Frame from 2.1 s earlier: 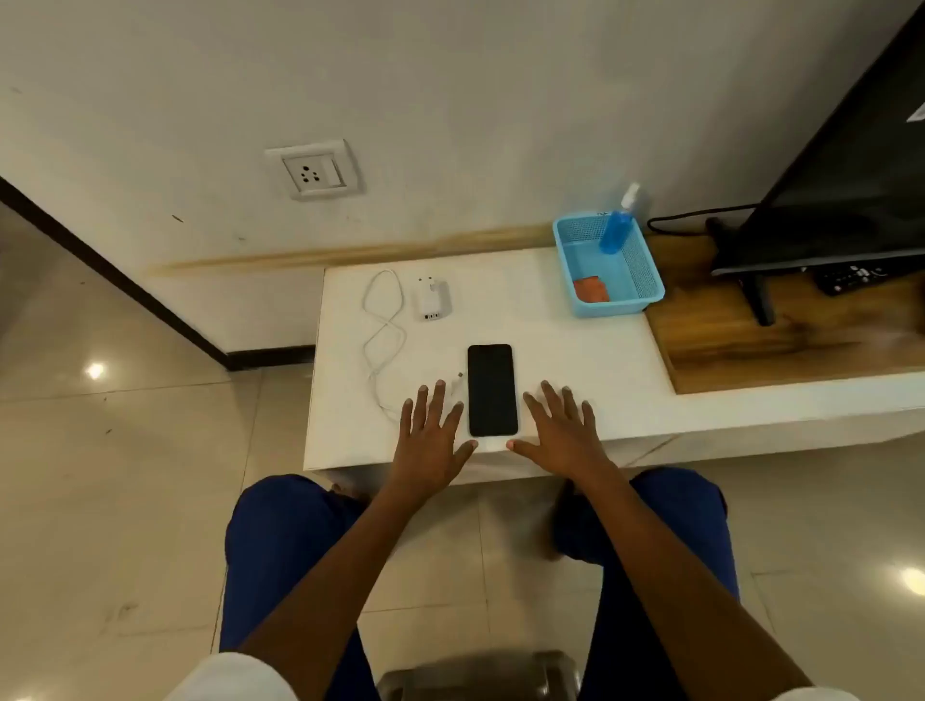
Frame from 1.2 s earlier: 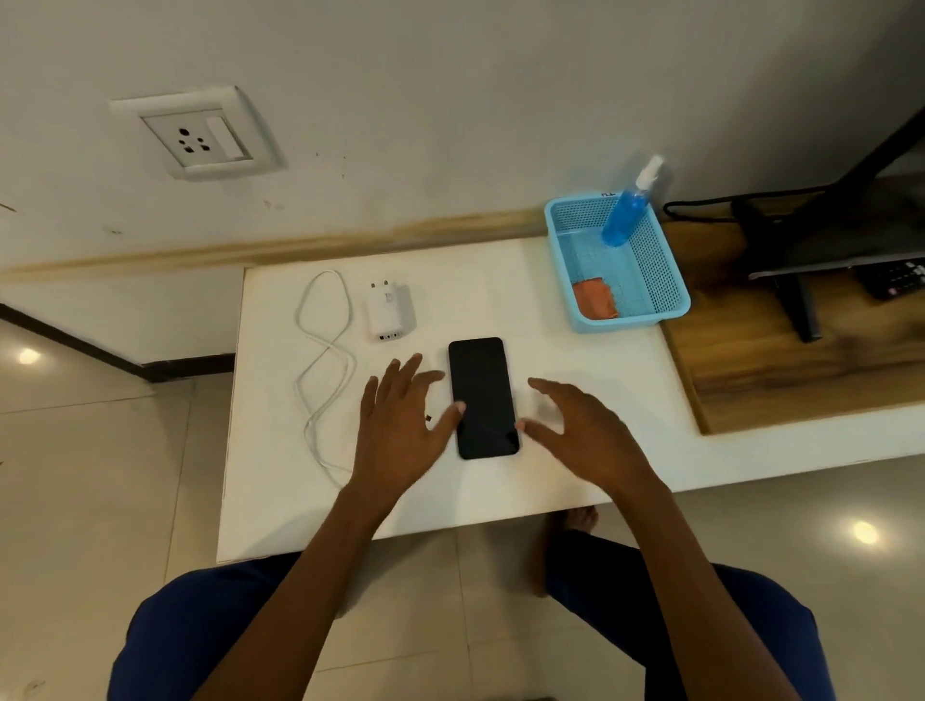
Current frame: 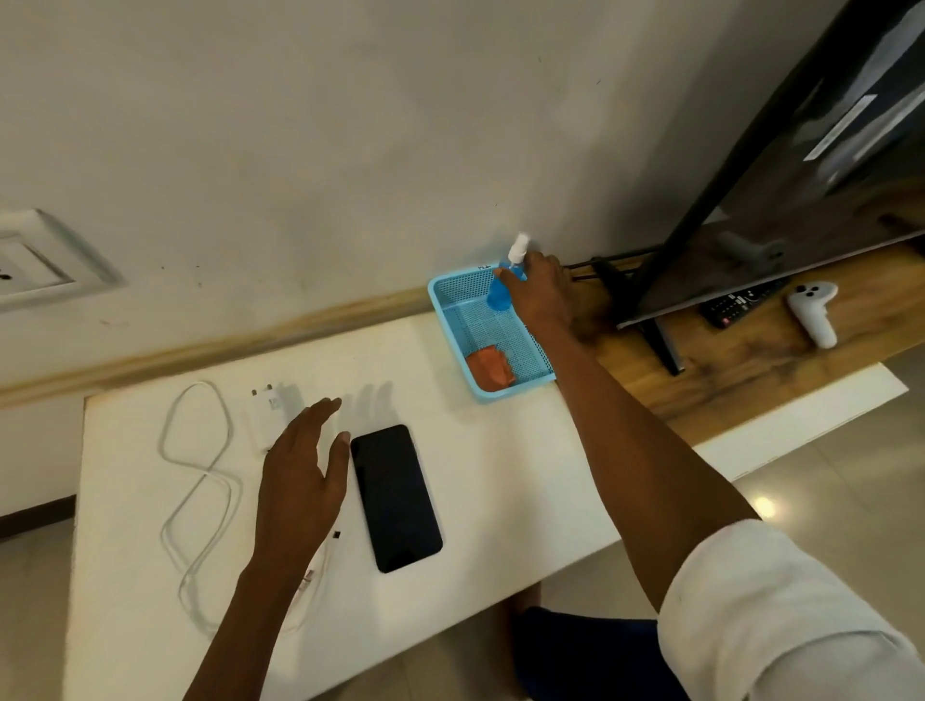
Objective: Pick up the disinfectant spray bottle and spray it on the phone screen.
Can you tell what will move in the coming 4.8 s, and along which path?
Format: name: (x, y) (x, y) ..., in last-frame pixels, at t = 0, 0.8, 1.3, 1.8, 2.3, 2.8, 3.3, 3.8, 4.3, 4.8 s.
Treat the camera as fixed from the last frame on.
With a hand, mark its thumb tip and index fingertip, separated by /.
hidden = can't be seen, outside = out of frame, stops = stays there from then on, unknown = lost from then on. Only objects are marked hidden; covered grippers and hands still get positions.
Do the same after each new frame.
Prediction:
blue spray bottle: (506, 283) (429, 437) (427, 450) (420, 457) (424, 464) (452, 449) (483, 428) (482, 423) (483, 419) (486, 416)
small clear bottle cap: (522, 241) (394, 373) (370, 443) (378, 450) (372, 456) (348, 440) (371, 429) (391, 381) (397, 380) (407, 384)
left hand: (344, 436)/(336, 402) (322, 416)/(334, 401) (364, 437)/(373, 423) (373, 447)/(383, 432) (370, 453)/(379, 441) (346, 431)/(345, 427) (365, 430)/(366, 409) (400, 379)/(398, 367) (399, 387)/(395, 367) (419, 510)/(356, 471)
right hand: (501, 266)/(521, 262) (417, 405)/(406, 393) (394, 453)/(399, 428) (389, 456)/(394, 448) (385, 459)/(386, 446) (424, 457)/(419, 409) (448, 428)/(450, 380) (453, 426)/(467, 375) (456, 422)/(470, 373) (454, 412)/(473, 339)

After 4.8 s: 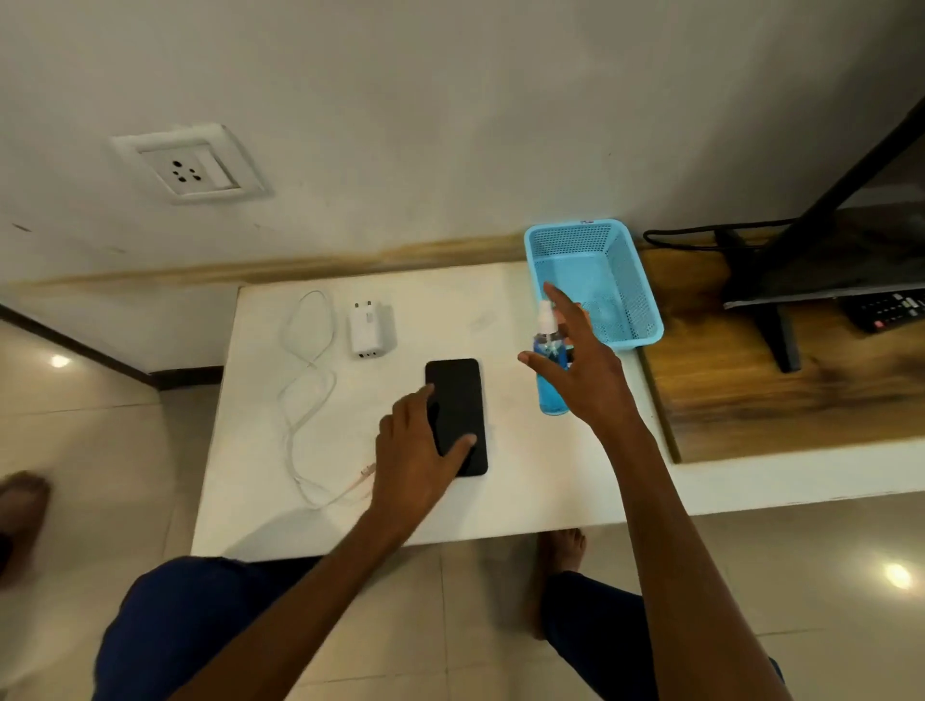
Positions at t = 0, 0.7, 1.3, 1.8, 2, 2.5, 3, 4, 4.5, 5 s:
blue spray bottle: (551, 364) (543, 393) (526, 401) (512, 411) (507, 411) (499, 410) (497, 410) (534, 403) (533, 402) (545, 385)
black smartphone: (457, 416) (467, 403) (464, 378) stops
left hand: (471, 434)/(425, 388) (479, 456)/(423, 379) (442, 422)/(412, 368) (436, 418)/(406, 363) (435, 419)/(407, 365) (435, 418)/(406, 364) (435, 417)/(407, 364) (440, 416)/(409, 362) (439, 417)/(409, 364) (436, 360)/(423, 335)
right hand: (520, 353)/(552, 286) (503, 381)/(515, 322) (492, 384)/(502, 338) (485, 391)/(492, 356) (479, 392)/(487, 357) (475, 386)/(479, 354) (473, 389)/(479, 356) (510, 377)/(521, 346) (509, 375)/(521, 347) (513, 365)/(540, 325)

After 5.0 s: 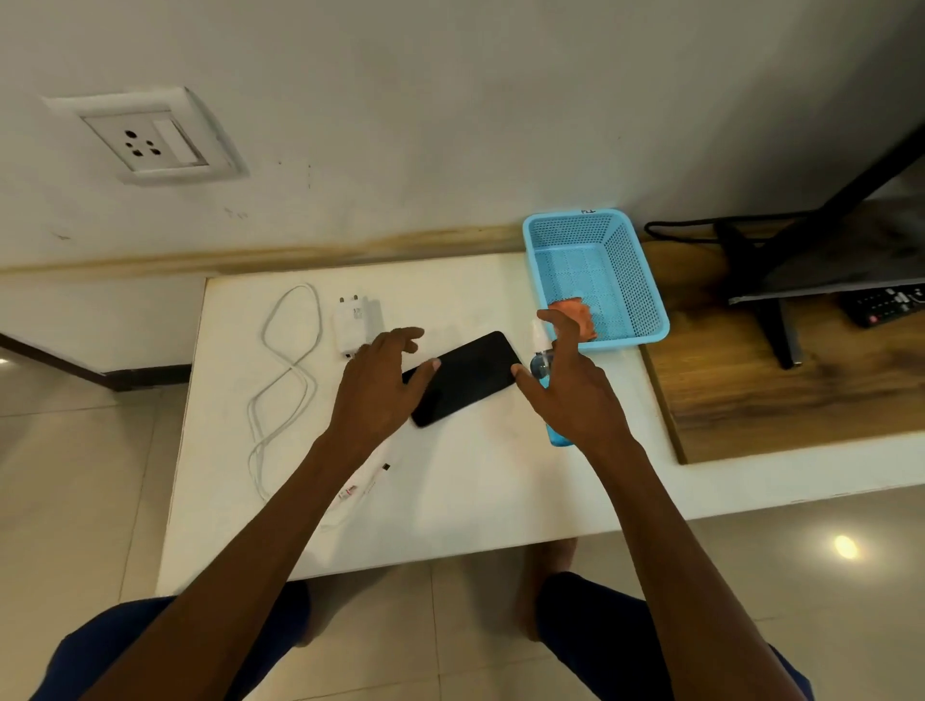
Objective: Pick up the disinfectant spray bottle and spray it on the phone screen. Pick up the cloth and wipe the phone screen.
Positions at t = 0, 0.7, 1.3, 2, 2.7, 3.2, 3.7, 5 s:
blue spray bottle: (551, 386) (611, 364) (523, 362) (447, 377) (448, 380) (452, 385) (501, 356) (664, 359)
small clear bottle cap: hidden hidden (407, 296) (397, 307) (404, 315) (411, 320) (473, 289) (699, 331)
left hand: (433, 360)/(418, 332) (487, 313)/(482, 307) (402, 294)/(409, 282) (391, 311)/(392, 296) (393, 314)/(395, 307) (400, 318)/(403, 311) (431, 320)/(429, 288) (504, 377)/(512, 351)
right hand: (515, 365)/(546, 321) (572, 339)/(596, 285) (518, 330)/(501, 312) (434, 349)/(420, 342) (436, 344)/(415, 347) (441, 343)/(417, 344) (491, 316)/(478, 316) (652, 343)/(676, 316)

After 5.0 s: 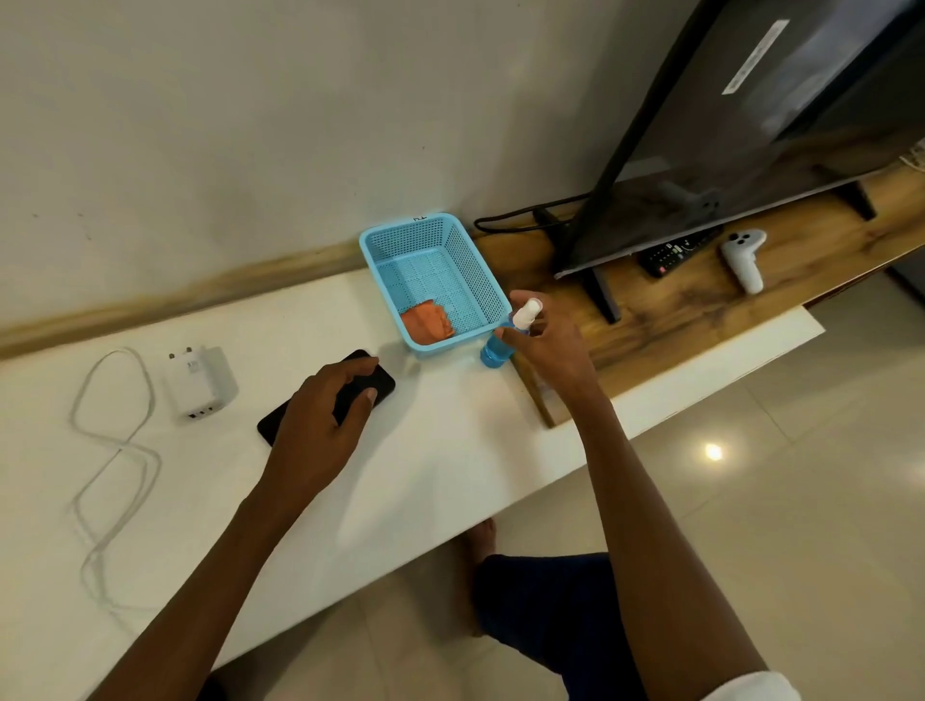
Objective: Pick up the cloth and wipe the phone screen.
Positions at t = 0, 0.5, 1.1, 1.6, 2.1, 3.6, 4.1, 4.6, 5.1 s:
black smartphone: (327, 403) (327, 403) (327, 403) (316, 410) (274, 427) stops
orange cloth: (426, 322) (426, 322) (426, 322) (426, 322) (426, 322) (312, 406) (280, 405) stops
left hand: (366, 393)/(369, 366) (334, 384)/(338, 358) (260, 412)/(257, 387) (291, 470)/(243, 400) (278, 429)/(246, 379) (272, 404)/(280, 396) (241, 403)/(245, 393) (244, 403)/(250, 395) (241, 388)/(243, 387)
right hand: (496, 328)/(511, 298) (496, 292)/(528, 258) (362, 380)/(362, 364) (366, 380)/(366, 349) (428, 298)/(421, 283) (304, 384)/(299, 379) (287, 386)/(282, 365) (287, 392)/(270, 372) (276, 369)/(277, 358)

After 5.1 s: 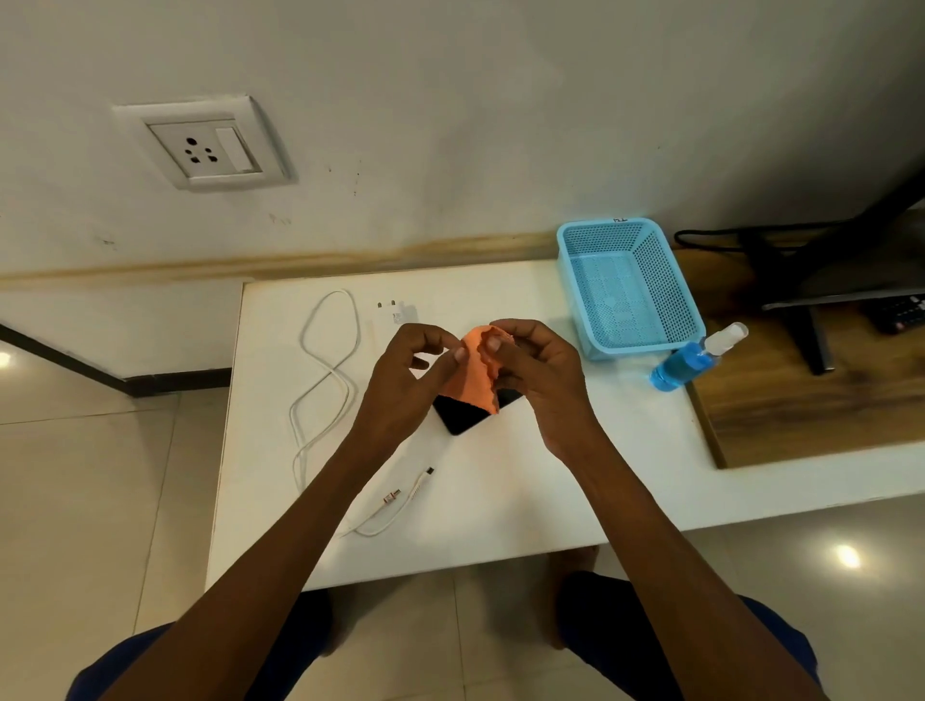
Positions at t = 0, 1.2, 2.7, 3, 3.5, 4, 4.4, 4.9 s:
orange cloth: (476, 369) (487, 351) (504, 352) (477, 363) (468, 364) (471, 360) (474, 356) (470, 352)
left hand: (458, 347)/(457, 346) (428, 322)/(433, 329) (480, 355)/(484, 356) (464, 339)/(458, 350) (449, 337)/(449, 316) (451, 337)/(448, 332) (450, 349)/(451, 341) (440, 347)/(444, 346)
right hand: (492, 337)/(491, 328) (538, 309)/(533, 310) (533, 303)/(529, 303) (497, 323)/(513, 299) (496, 339)/(490, 322) (485, 345)/(485, 343) (485, 354)/(480, 342) (468, 359)/(488, 334)

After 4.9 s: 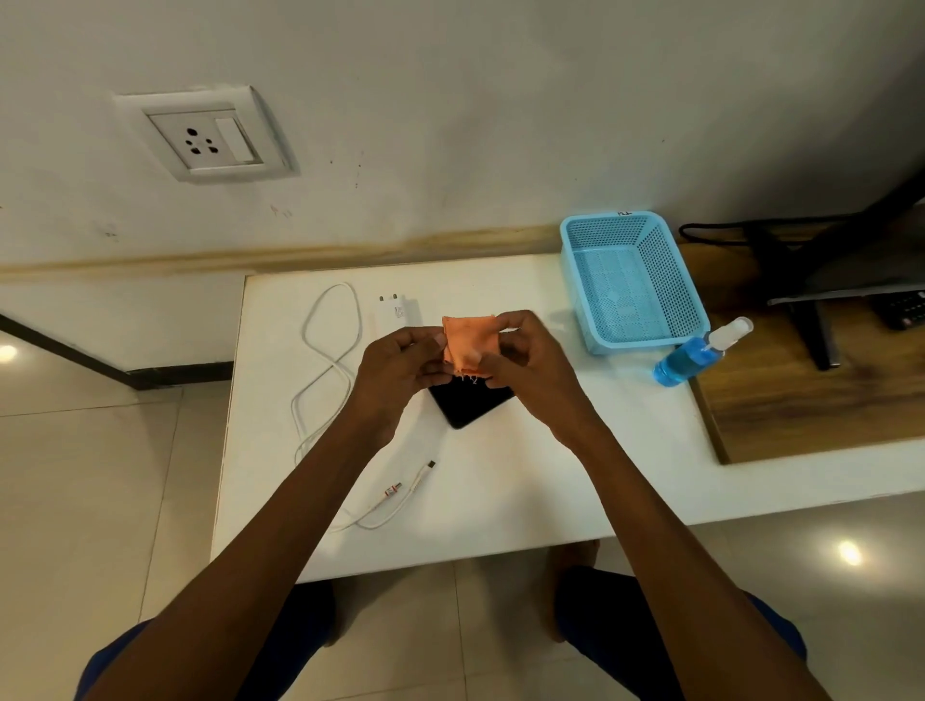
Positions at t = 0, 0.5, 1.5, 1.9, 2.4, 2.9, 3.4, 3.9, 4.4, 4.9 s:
orange cloth: (471, 345) (466, 346) (481, 351) (473, 348) (541, 325) (524, 375) (482, 392) (526, 372) (518, 357) (531, 318)
left hand: (441, 340)/(445, 340) (442, 343)/(434, 329) (462, 338)/(459, 322) (458, 341)/(447, 355) (473, 407)/(433, 352) (465, 428)/(426, 374) (465, 423)/(430, 371) (459, 423)/(428, 371) stops
right hand: (469, 353)/(489, 327) (484, 341)/(477, 334) (493, 323)/(487, 319) (486, 334)/(479, 339) (551, 331)/(546, 317) (546, 418)/(526, 377) (508, 435)/(479, 402) (546, 407)/(521, 367) (531, 371)/(513, 338) (544, 337)/(540, 304)

